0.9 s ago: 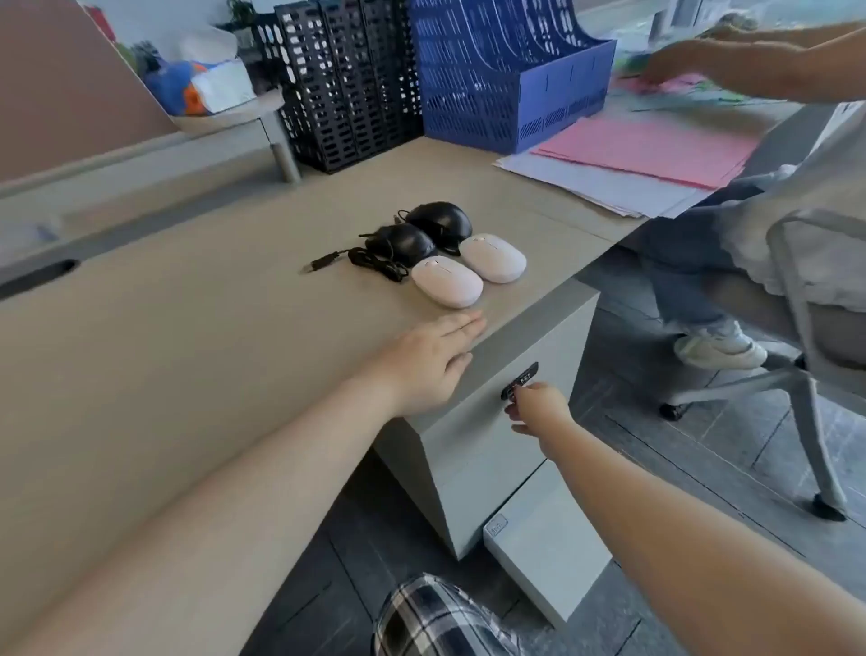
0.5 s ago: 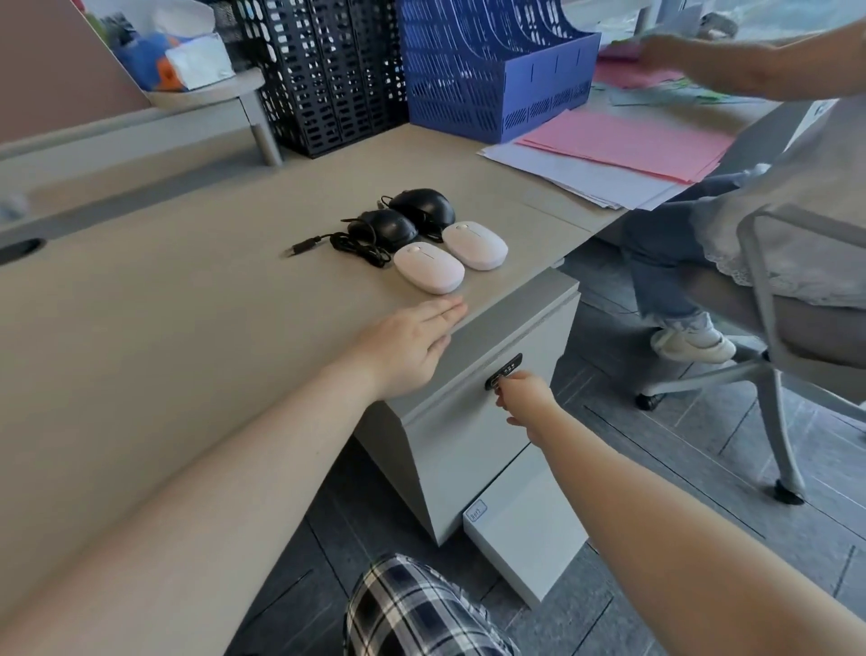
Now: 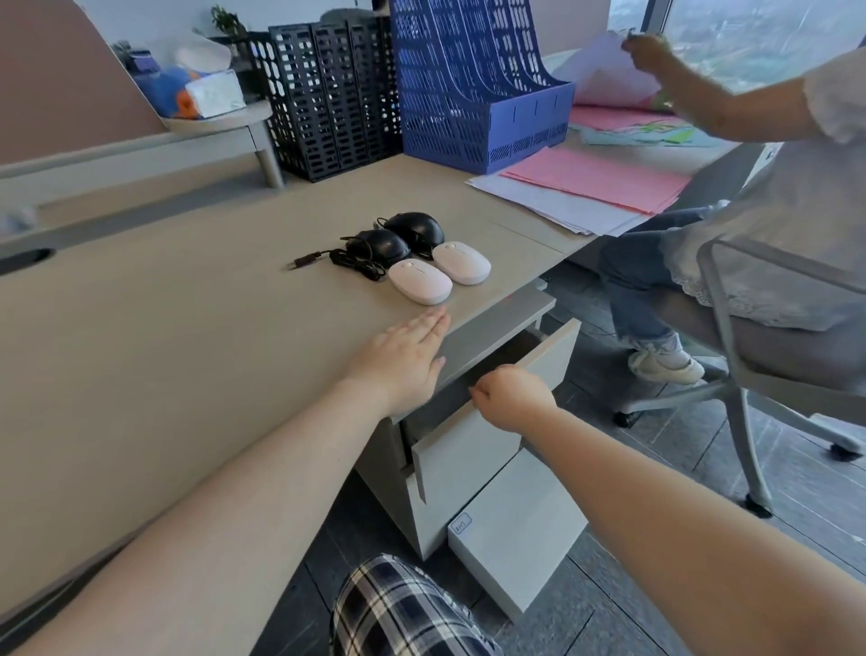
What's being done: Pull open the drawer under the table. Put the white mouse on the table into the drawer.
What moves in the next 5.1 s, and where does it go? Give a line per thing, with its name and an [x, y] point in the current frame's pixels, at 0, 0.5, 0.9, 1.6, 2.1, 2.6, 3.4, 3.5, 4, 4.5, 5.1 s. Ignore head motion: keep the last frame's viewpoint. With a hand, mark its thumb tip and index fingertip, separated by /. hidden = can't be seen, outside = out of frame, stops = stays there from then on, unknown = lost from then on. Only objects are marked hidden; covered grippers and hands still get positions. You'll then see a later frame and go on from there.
grey cabinet drawer: [484, 417] [538, 456] [563, 478] stops
white wireless mouse: [419, 281] [419, 281] [419, 281] [423, 278] [430, 278] [513, 347] [509, 454] [508, 454] [509, 439] [494, 432] [494, 432]
white wireless mouse: [461, 262] [461, 262] [461, 262] [461, 262] [461, 254] [546, 325] [526, 425] [524, 424] [518, 410] stops
left hand: [442, 349]/[444, 303] [447, 370]/[437, 310] [453, 369]/[442, 309] [451, 300]/[412, 265] [467, 291]/[407, 248] [549, 366]/[490, 304] [532, 470]/[489, 417] [536, 470]/[490, 417] [526, 457]/[490, 403] [508, 383]/[502, 382] [425, 275]/[396, 233]
right hand: [474, 382]/[481, 402] [582, 450]/[593, 465] [621, 462]/[628, 482] [498, 286]/[506, 289] [458, 263]/[476, 248] [539, 347]/[554, 311] [526, 446]/[528, 402] [524, 447]/[525, 400] [518, 430]/[522, 397] [532, 361]/[545, 380] [432, 267]/[447, 224]

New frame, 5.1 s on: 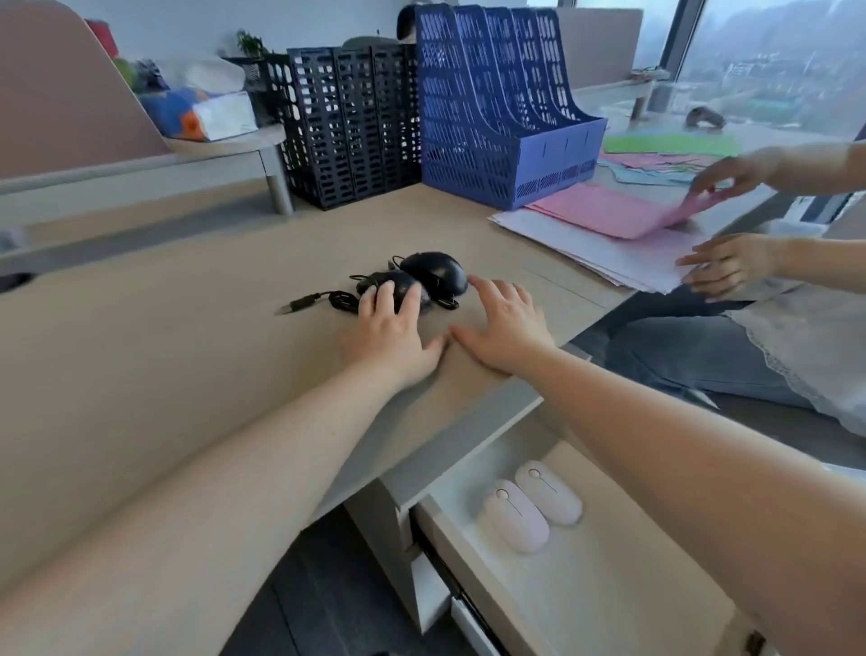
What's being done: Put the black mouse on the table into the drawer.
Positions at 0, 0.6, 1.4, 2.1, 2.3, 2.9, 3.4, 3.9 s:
grey cabinet drawer: [595, 561] [595, 561] [595, 561] [595, 561] [595, 561] [595, 561] [595, 561] [603, 579]
black wired mouse: [392, 292] [383, 292] [488, 391] [599, 578] [585, 579] [584, 605] outside outside
black wired mouse: [434, 275] [429, 282] [533, 365] [641, 535] [629, 551] [616, 563] [632, 580] [632, 580]
left hand: [445, 332]/[413, 281] [413, 310]/[400, 290] [473, 407]/[495, 377] [591, 583]/[597, 545] [583, 590]/[588, 548] [595, 627]/[587, 579] [590, 588]/[582, 555] [535, 461]/[530, 437]
right hand: [453, 324]/[471, 275] [416, 297]/[427, 268] [515, 394]/[526, 350] [620, 557]/[626, 507] [613, 577]/[615, 515] [610, 584]/[604, 534] [658, 515]/[656, 510] [754, 574]/[806, 523]

